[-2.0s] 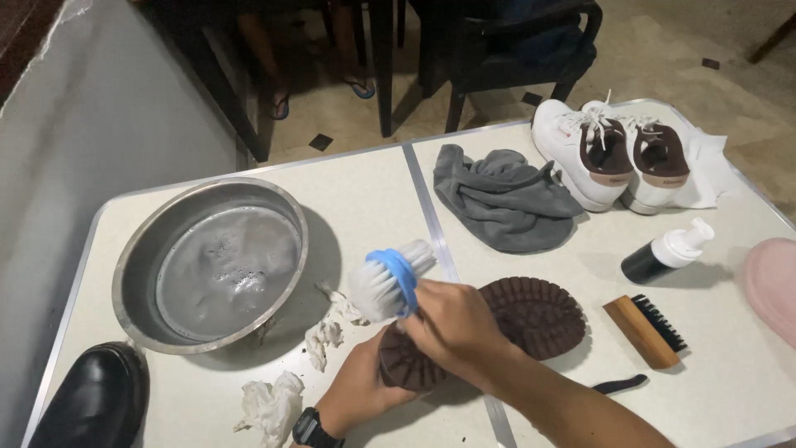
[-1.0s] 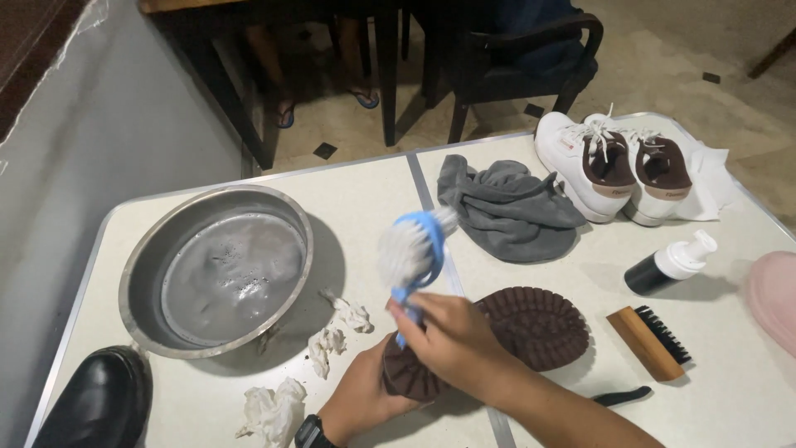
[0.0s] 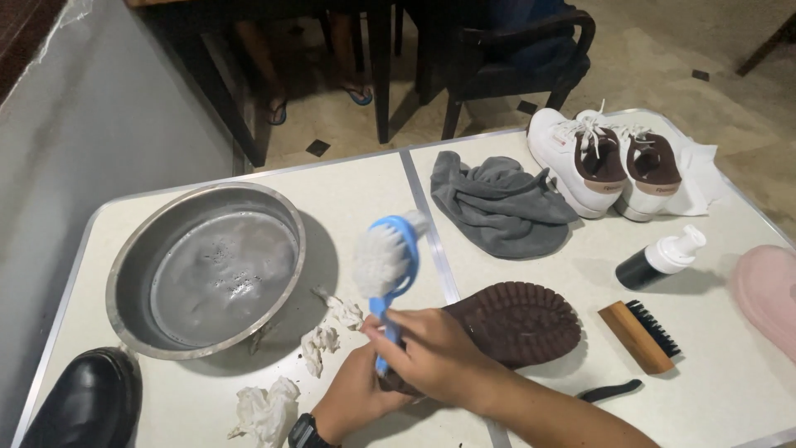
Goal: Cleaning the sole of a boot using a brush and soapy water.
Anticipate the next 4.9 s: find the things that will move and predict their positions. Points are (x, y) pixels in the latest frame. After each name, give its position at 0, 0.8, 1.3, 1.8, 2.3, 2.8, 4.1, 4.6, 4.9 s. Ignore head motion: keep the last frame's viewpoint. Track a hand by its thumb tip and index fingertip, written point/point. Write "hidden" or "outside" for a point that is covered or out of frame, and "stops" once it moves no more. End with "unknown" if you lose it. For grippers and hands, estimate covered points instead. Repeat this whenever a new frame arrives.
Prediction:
blue scrub brush with white bristles: (383, 292) (375, 268) (429, 293) (355, 288) (363, 271) (364, 285) (365, 275) (370, 255) (373, 267)
left hand: (423, 391)/(414, 361) (427, 392)/(420, 341) (421, 394)/(408, 355) (426, 387)/(423, 356) (427, 391)/(422, 342) (427, 392)/(421, 344) stops
right hand: (369, 333)/(366, 339) (394, 315)/(393, 314) (386, 314)/(373, 306) (401, 324)/(389, 313) (403, 313)/(379, 295) (404, 313)/(390, 296) (413, 301)/(399, 294) (407, 298)/(398, 298) (411, 305)/(398, 302)

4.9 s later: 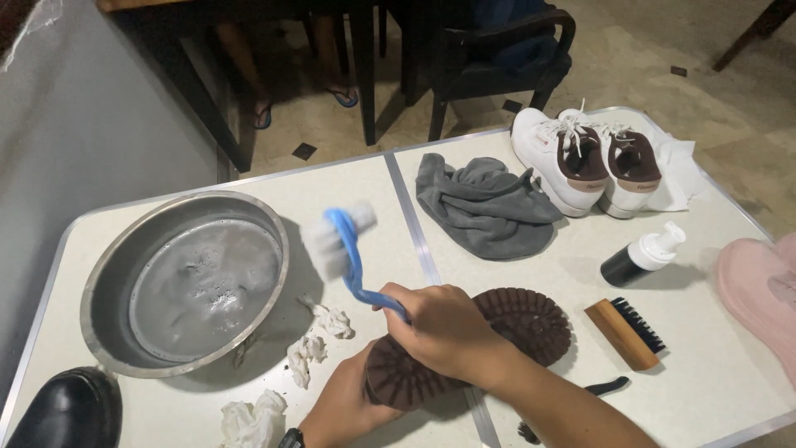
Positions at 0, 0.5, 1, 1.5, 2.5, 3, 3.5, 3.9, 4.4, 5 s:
blue scrub brush with white bristles: (354, 274) (354, 258) (353, 291) (345, 278) (329, 286) (335, 283) (341, 299) (325, 294) (341, 269) (327, 291)
right hand: (395, 310)/(382, 308) (390, 308)/(383, 306) (390, 314)/(374, 307) (391, 314)/(375, 304) (383, 324)/(376, 321) (386, 320)/(375, 316) (391, 314)/(373, 307) (389, 322)/(377, 317) (388, 315)/(377, 314) (385, 324)/(381, 320)

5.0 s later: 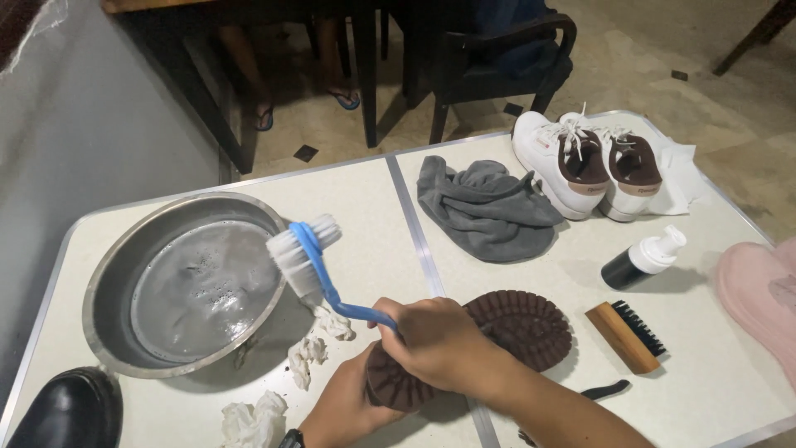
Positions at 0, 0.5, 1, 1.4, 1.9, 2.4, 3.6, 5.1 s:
blue scrub brush with white bristles: (328, 291) (354, 290) (341, 271) (344, 274) (338, 293) (356, 245) (357, 260) (339, 258)
right hand: (386, 324)/(382, 320) (393, 310)/(375, 304) (385, 315)/(378, 315) (390, 311)/(385, 310) (395, 312)/(379, 310) (396, 300)/(395, 302) (394, 302)/(390, 301) (393, 308)/(401, 306)

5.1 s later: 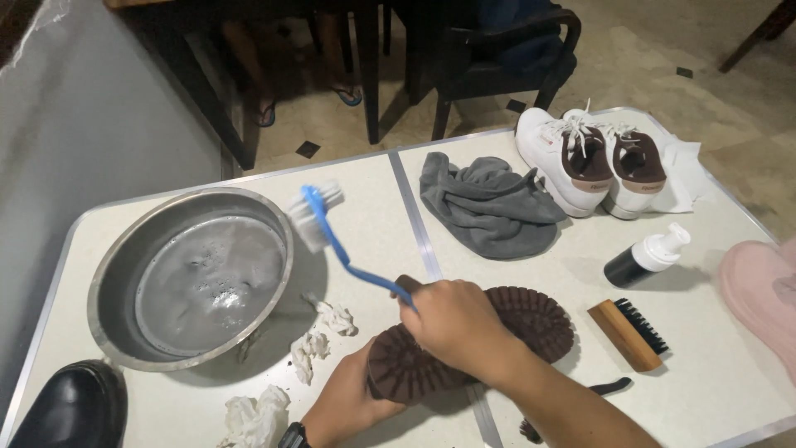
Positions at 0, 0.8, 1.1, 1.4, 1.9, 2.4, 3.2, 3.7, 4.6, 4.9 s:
blue scrub brush with white bristles: (342, 255) (328, 279) (316, 317) (297, 352) (305, 339) (303, 326) (301, 359) (303, 351) (311, 372) (312, 376)
left hand: (416, 396)/(408, 343) (417, 395)/(409, 345) (417, 399)/(406, 363) (421, 398)/(407, 372) (419, 399)/(405, 375) (418, 399)/(406, 370) (418, 398)/(403, 382) (413, 398)/(398, 379) stops
right hand: (396, 305)/(403, 303) (409, 330)/(415, 325) (401, 347)/(403, 347) (380, 352)/(388, 353) (388, 344)/(394, 348) (395, 346)/(400, 347) (381, 354)/(380, 358) (382, 355)/(383, 357) (383, 359)/(377, 354) (382, 358)/(372, 357)

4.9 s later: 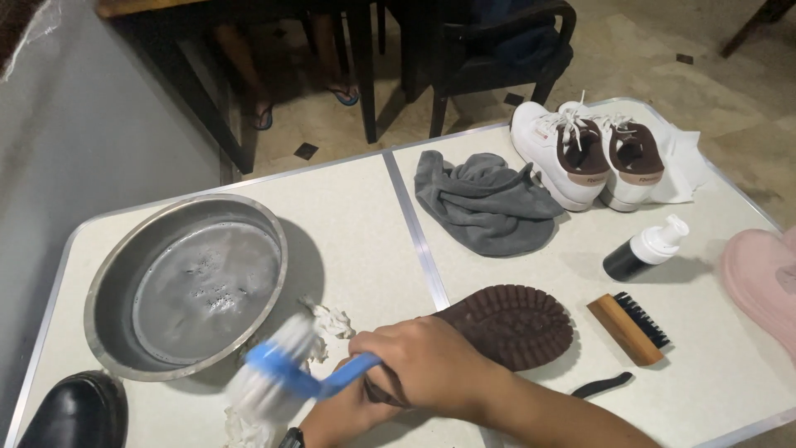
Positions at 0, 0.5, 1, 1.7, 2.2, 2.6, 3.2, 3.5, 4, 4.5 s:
blue scrub brush with white bristles: (306, 383) (320, 337) (326, 340) (321, 306) (321, 317) (331, 311) (298, 358) (314, 323) (299, 327) (301, 329)
left hand: (414, 402)/(401, 378) (414, 402)/(405, 376) (414, 404)/(404, 373) (415, 401)/(405, 359) (417, 401)/(411, 356) (417, 402)/(409, 352) (412, 404)/(403, 379) (417, 401)/(406, 361) (415, 403)/(403, 367) (416, 403)/(402, 372)
right hand: (377, 363)/(366, 362) (383, 355)/(380, 361) (364, 372)/(372, 374) (396, 343)/(397, 337) (401, 336)/(403, 338) (388, 327)/(387, 332) (373, 357)/(369, 360) (393, 335)/(386, 336) (387, 350)/(385, 348) (385, 365)/(387, 358)

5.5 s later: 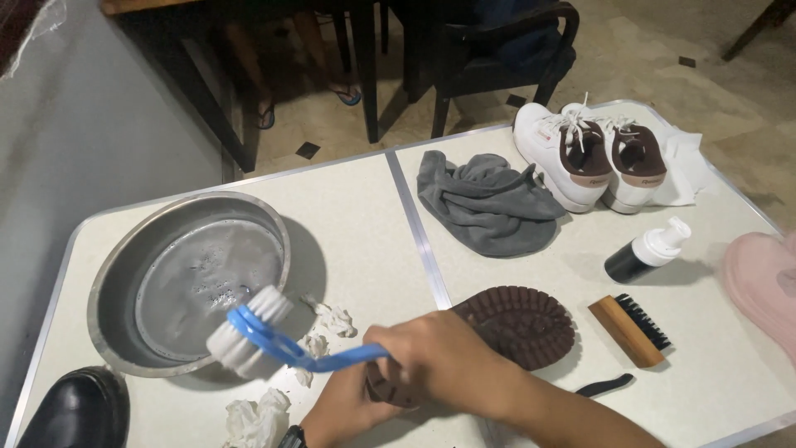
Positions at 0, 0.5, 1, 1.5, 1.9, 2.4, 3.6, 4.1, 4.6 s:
blue scrub brush with white bristles: (292, 355) (289, 344) (290, 346) (304, 333) (307, 339) (298, 337) (309, 355) (326, 303) (337, 293)
left hand: (415, 399)/(405, 371) (415, 403)/(400, 387) (417, 400)/(400, 383) (419, 396)/(408, 370) (414, 399)/(405, 365) (414, 403)/(397, 385) (408, 395)/(405, 377) (415, 399)/(406, 366) (415, 401)/(406, 357)
right hand: (388, 352)/(387, 358) (384, 373)/(387, 372) (377, 373)/(385, 372) (395, 351)/(396, 358) (391, 359)/(379, 362) (385, 357)/(395, 367) (373, 367)/(368, 372) (381, 336)/(381, 340) (374, 339)/(359, 332)

